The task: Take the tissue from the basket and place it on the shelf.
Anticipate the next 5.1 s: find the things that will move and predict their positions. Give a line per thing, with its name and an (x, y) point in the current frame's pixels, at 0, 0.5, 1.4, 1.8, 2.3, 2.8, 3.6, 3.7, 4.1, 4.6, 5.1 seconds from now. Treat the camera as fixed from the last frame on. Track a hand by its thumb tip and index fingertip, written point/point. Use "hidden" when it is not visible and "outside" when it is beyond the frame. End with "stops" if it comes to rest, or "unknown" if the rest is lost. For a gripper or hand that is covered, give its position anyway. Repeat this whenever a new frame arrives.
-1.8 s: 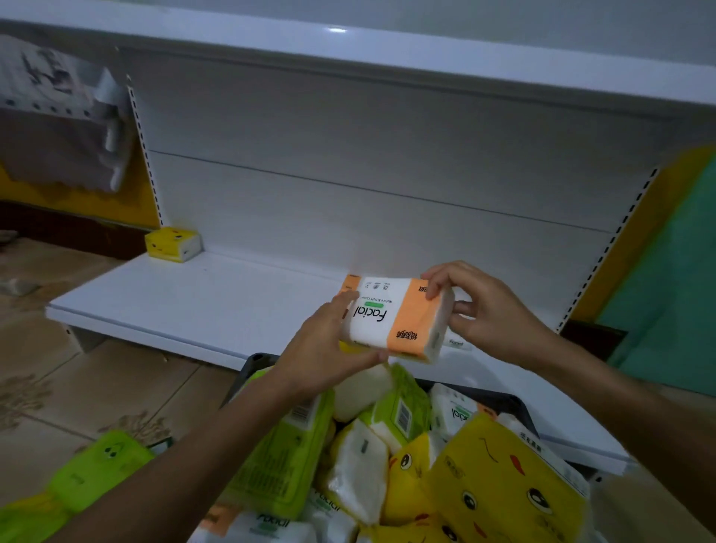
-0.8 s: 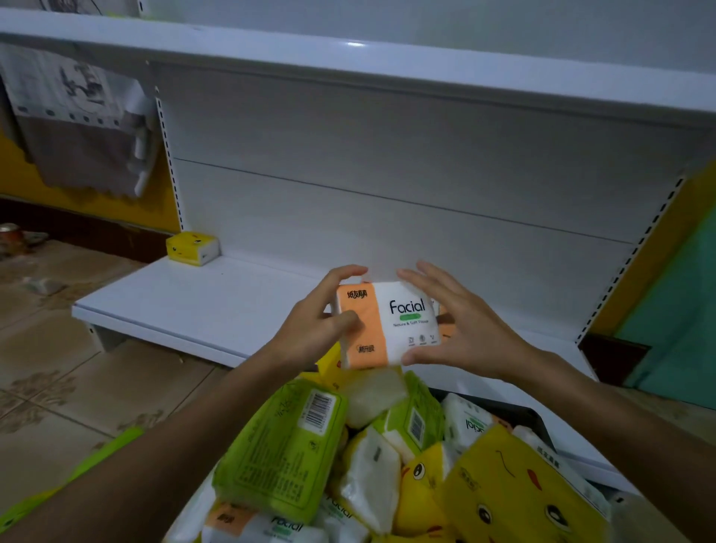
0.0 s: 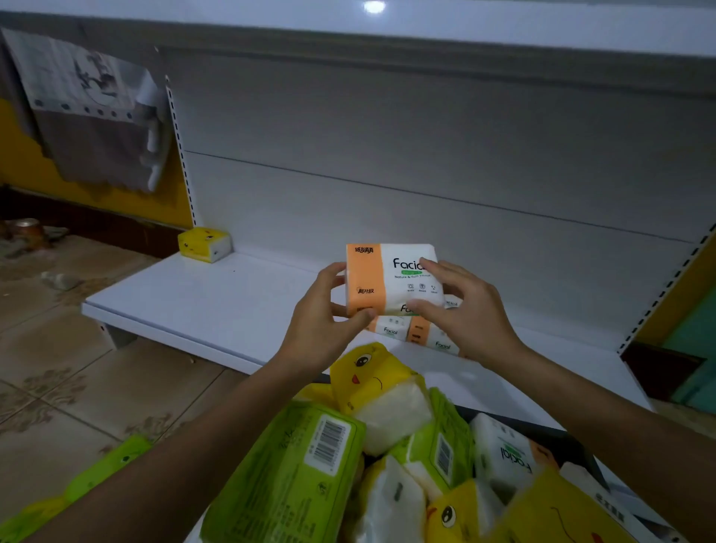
orange and white Facial tissue pack: (393, 280) (381, 308) (378, 340) (384, 342) stops
yellow winking-face tissue pack: (559, 513) (559, 513) (559, 513) (559, 513) outside (498, 391) (87, 235) (71, 230) (86, 162) (152, 169) (199, 233)
left hand: (375, 305)/(351, 257) (374, 341)/(361, 297) (374, 345)/(370, 307) (394, 346)/(391, 300) (514, 518)/(498, 406) (415, 354)/(410, 305) (36, 218)/(55, 189) (21, 211)/(38, 178) (11, 116)/(40, 87) (48, 181)/(38, 114) (132, 270)/(138, 236)
right hand: (409, 300)/(421, 253) (386, 324)/(403, 300) (390, 342)/(407, 321) (437, 321)/(442, 333) outside/(489, 462) (487, 346)/(484, 336) (57, 254)/(86, 152) (21, 269)/(73, 161) (72, 203)/(116, 104) (131, 194)/(179, 135) (180, 251)/(214, 214)

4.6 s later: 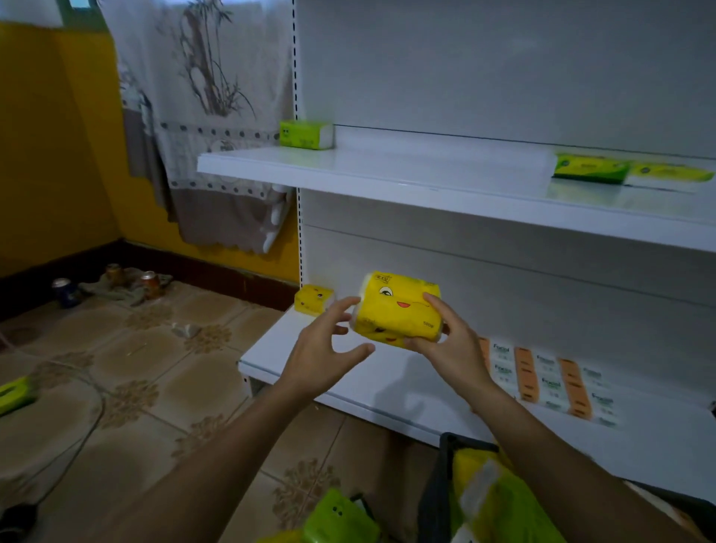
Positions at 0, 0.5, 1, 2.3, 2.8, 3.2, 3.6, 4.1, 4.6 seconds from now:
yellow winking-face tissue pack: (398, 309) (364, 318) (317, 322) (305, 314) stops
yellow winking-face tissue pack: (537, 463) (537, 463) (537, 463) (537, 463) (542, 458) (546, 458) (548, 394) (424, 352) (352, 337)
left hand: (375, 342)/(359, 293) (322, 353)/(320, 323) (281, 350)/(283, 325) (365, 360)/(370, 333) (461, 460)/(475, 430) (468, 475)/(486, 446) (470, 418)/(468, 368) (396, 369)/(390, 329) (325, 343)/(323, 312)
right hand: (402, 337)/(423, 289) (356, 337)/(377, 305) (307, 333)/(326, 311) (401, 343)/(427, 320) (521, 464)/(579, 451) (541, 475)/(573, 450) (545, 416)/(576, 385) (395, 379)/(427, 335) (330, 354)/(358, 325)

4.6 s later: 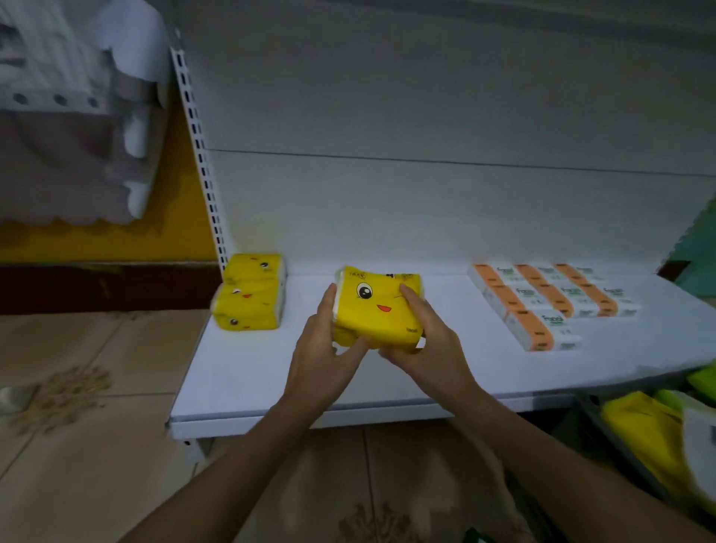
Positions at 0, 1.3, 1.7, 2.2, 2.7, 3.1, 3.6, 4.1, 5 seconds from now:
yellow winking-face tissue pack: (378, 308) (237, 341) stops
yellow winking-face tissue pack: (660, 437) (660, 437) (660, 437) (675, 444) (672, 446) (692, 439) (621, 399) (480, 336) (332, 299)
left hand: (374, 331)/(336, 279) (270, 376)/(258, 344) (466, 376)/(456, 337) outside outside outside (666, 423)/(652, 364) (484, 319)/(454, 293) (285, 384)/(285, 353)
right hand: (375, 347)/(404, 282) (291, 357)/(307, 297) (583, 310)/(604, 257) outside outside outside (672, 397)/(648, 342) (538, 329)/(548, 282) (323, 312)/(340, 284)

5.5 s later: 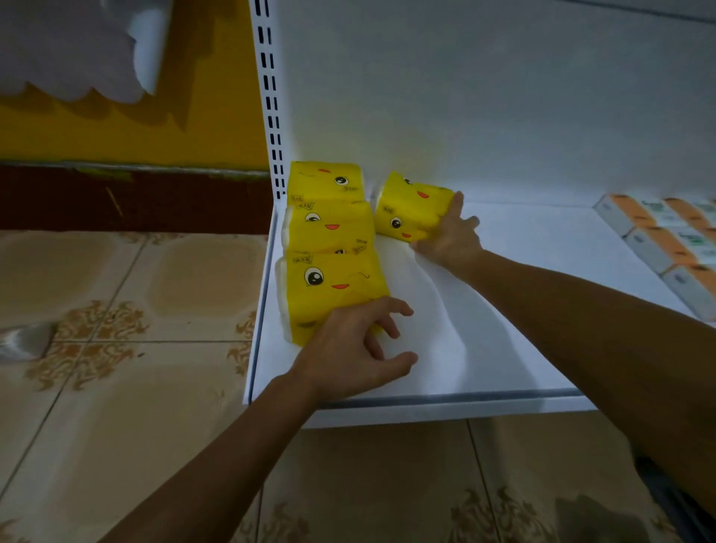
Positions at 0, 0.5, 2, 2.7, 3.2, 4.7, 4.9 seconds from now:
yellow winking-face tissue pack: (413, 209) (399, 200) (381, 199) stops
left hand: (419, 354)/(414, 310) (418, 349)/(417, 307) outside unknown
right hand: (411, 238)/(458, 193) (419, 235)/(425, 207) outside unknown

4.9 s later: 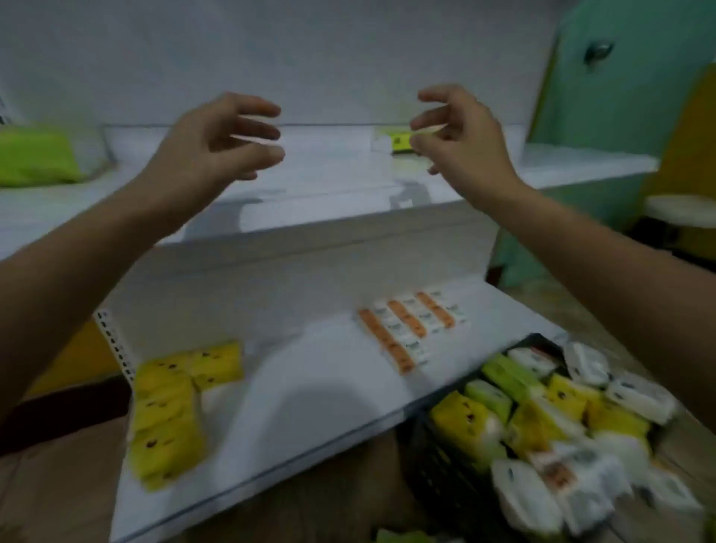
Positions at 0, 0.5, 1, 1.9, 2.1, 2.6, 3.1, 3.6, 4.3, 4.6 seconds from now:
orange and white Facial tissue pack: (582, 479) (582, 479) (583, 488) (538, 368) (499, 358) (461, 343) (456, 343) stops
green smiley-face tissue pack: (510, 376) (510, 376) (510, 376) (510, 376) (510, 376) (510, 376) (510, 376) (510, 376) (523, 378) (515, 323)
left hand: (288, 150)/(290, 113) (573, 475)/(564, 434) (578, 516)/(569, 479) (526, 379)/(524, 358) (483, 368)/(483, 346) (456, 362)/(439, 340) (448, 372)/(434, 352) (447, 375)/(434, 356) (494, 375)/(479, 351) (541, 359)/(492, 323)
right hand: (413, 141)/(417, 100) (590, 414)/(585, 400) (607, 517)/(588, 464) (576, 364)/(551, 349) (532, 368)/(513, 348) (476, 360)/(473, 340) (468, 345)/(466, 332) (468, 348)/(460, 336) (510, 383)/(515, 366) (512, 324)/(515, 279)

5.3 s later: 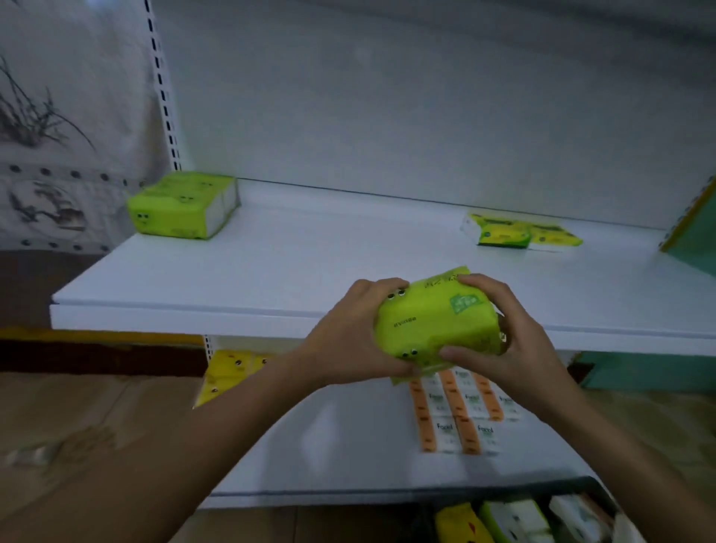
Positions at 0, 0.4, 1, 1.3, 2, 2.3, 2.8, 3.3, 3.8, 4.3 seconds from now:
green smiley-face tissue pack: (439, 322) (303, 228) (147, 218) (139, 219) (124, 224) (139, 231) (119, 204) (113, 199) hidden hidden
left hand: (417, 375)/(410, 282) (278, 279)/(262, 179) (139, 272)/(130, 236) (134, 278)/(130, 246) (125, 263)/(117, 234) (114, 253)/(90, 239) (98, 253)/(83, 245) (175, 272)/(172, 257) (473, 452)/(463, 417) outside
right hand: (436, 349)/(454, 274) (308, 272)/(328, 195) (139, 238)/(185, 204) (134, 239)/(185, 205) (159, 206)/(183, 223) (187, 263)/(181, 218) (137, 241)/(168, 215) (238, 234)/(275, 211) (591, 425)/(596, 412) outside

